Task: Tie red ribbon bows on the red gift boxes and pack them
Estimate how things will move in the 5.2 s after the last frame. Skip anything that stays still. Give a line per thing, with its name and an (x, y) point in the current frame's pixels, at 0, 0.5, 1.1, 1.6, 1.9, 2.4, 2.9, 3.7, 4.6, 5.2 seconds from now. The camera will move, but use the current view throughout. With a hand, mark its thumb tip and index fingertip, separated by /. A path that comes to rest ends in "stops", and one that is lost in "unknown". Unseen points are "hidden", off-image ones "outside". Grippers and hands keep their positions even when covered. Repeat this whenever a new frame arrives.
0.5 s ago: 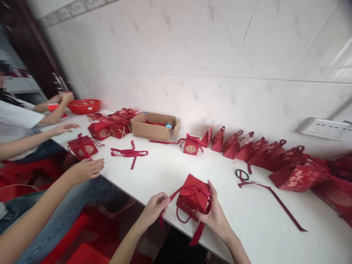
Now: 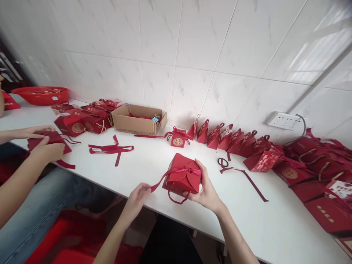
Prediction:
red gift box with ribbon and cord handle: (183, 177) (177, 192) (177, 190) stops
left hand: (151, 185)/(150, 189) (174, 204)/(168, 171) (164, 187)/(159, 197) (164, 178)/(164, 186) (163, 179)/(159, 191) (173, 180)/(168, 185) (173, 175)/(177, 179) (175, 181)/(176, 180) (177, 174)/(177, 176) (180, 177)/(181, 182)
right hand: (185, 192)/(194, 160) (191, 206)/(189, 174) (194, 185)/(195, 194) (184, 205)/(185, 172) (195, 179)/(199, 193) (181, 175)/(177, 177) (180, 177)/(175, 178) (178, 179)/(176, 179) (179, 177)/(177, 177) (181, 177)/(181, 179)

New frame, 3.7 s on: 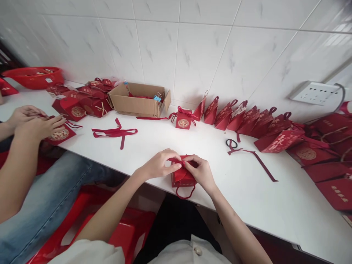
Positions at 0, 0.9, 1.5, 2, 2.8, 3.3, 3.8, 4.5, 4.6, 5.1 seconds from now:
left hand: (180, 164)/(181, 163) (182, 157)/(182, 160) (186, 160)/(186, 165) (183, 158)/(186, 167) (182, 158)/(182, 172) (177, 158)/(182, 170) (179, 162)/(183, 164) (184, 168)/(182, 170) (183, 168)/(181, 170) (179, 164)/(176, 170)
right hand: (183, 162)/(181, 163) (184, 160)/(182, 161) (187, 160)/(186, 162) (189, 158)/(186, 159) (191, 163)/(189, 166) (192, 164)/(189, 165) (197, 171)/(194, 170) (196, 174)/(194, 170) (197, 173)/(195, 170) (198, 169)/(193, 170)

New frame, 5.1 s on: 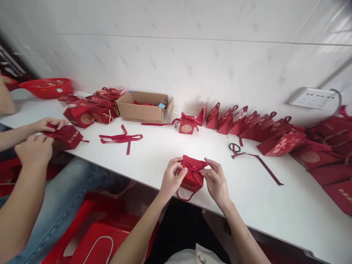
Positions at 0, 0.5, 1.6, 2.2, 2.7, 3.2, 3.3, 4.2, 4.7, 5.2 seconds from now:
left hand: (186, 168)/(183, 173) (186, 164)/(182, 170) (185, 168)/(181, 171) (185, 168)/(185, 166) (184, 167)/(186, 152) (185, 167)/(179, 154) (186, 166)/(180, 159) (184, 169)/(186, 166) (187, 174)/(188, 158) (185, 174)/(184, 159)
right hand: (205, 172)/(199, 173) (209, 171)/(203, 173) (190, 157)/(189, 161) (202, 171)/(214, 187) (203, 169)/(207, 181) (204, 169)/(208, 181) (204, 170)/(209, 182) (202, 171)/(207, 181) unknown

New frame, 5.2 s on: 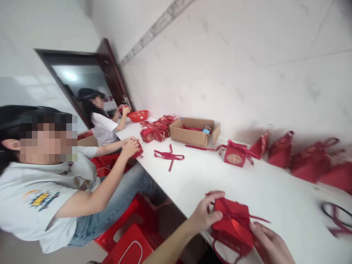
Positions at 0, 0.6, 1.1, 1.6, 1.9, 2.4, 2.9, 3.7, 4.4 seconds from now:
red gift box with ribbon and cord handle: (233, 226) (230, 219) (230, 219) (230, 219) (229, 218) (226, 215) (227, 215) (226, 217) (232, 221)
left hand: (224, 213)/(225, 194) (223, 211)/(228, 190) (239, 207)/(236, 182) (235, 203)/(242, 202) (231, 197)/(234, 189) (216, 201)/(203, 208) (212, 201)/(202, 208) (208, 196)/(204, 203) (226, 194)/(222, 195)

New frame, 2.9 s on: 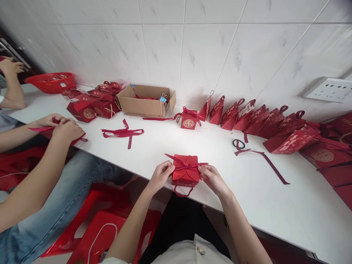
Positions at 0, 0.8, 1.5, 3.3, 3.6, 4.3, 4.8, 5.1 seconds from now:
red gift box with ribbon and cord handle: (186, 170) (186, 172) (190, 172) (194, 171) (195, 171) (197, 171) (200, 166) (193, 99)
left hand: (174, 165)/(167, 173) (171, 162)/(168, 169) (185, 155)/(181, 157) (175, 168)/(181, 162) (167, 168)/(174, 178) (183, 177)/(183, 187) (172, 164)/(173, 165) unknown
right hand: (198, 166)/(206, 177) (205, 161)/(205, 169) (191, 155)/(190, 161) unknown

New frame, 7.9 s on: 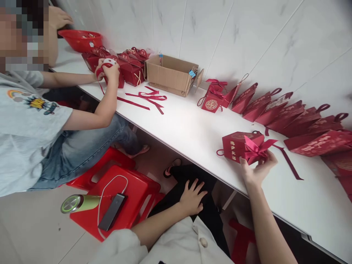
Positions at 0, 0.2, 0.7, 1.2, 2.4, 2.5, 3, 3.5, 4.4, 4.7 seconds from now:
red gift box with satin bow and cord loops: (242, 147) (242, 148) (221, 159) (214, 151) (220, 152) (220, 151) (225, 152) (219, 155) (223, 156) (222, 156)
left hand: (204, 205)/(208, 192) (203, 205)/(206, 193) (196, 163)/(196, 151) (195, 146)/(195, 137) (200, 129)/(193, 135) (191, 124)/(185, 130) (176, 115)/(170, 120) (179, 109)/(174, 114) (212, 131)/(211, 129) (216, 147)/(206, 146)
right hand: (241, 156)/(263, 148) (241, 157)/(263, 149) (222, 172)/(240, 149) (231, 155)/(233, 138) (266, 153)/(262, 164) (280, 155)/(279, 167) (319, 163)/(318, 179) unknown

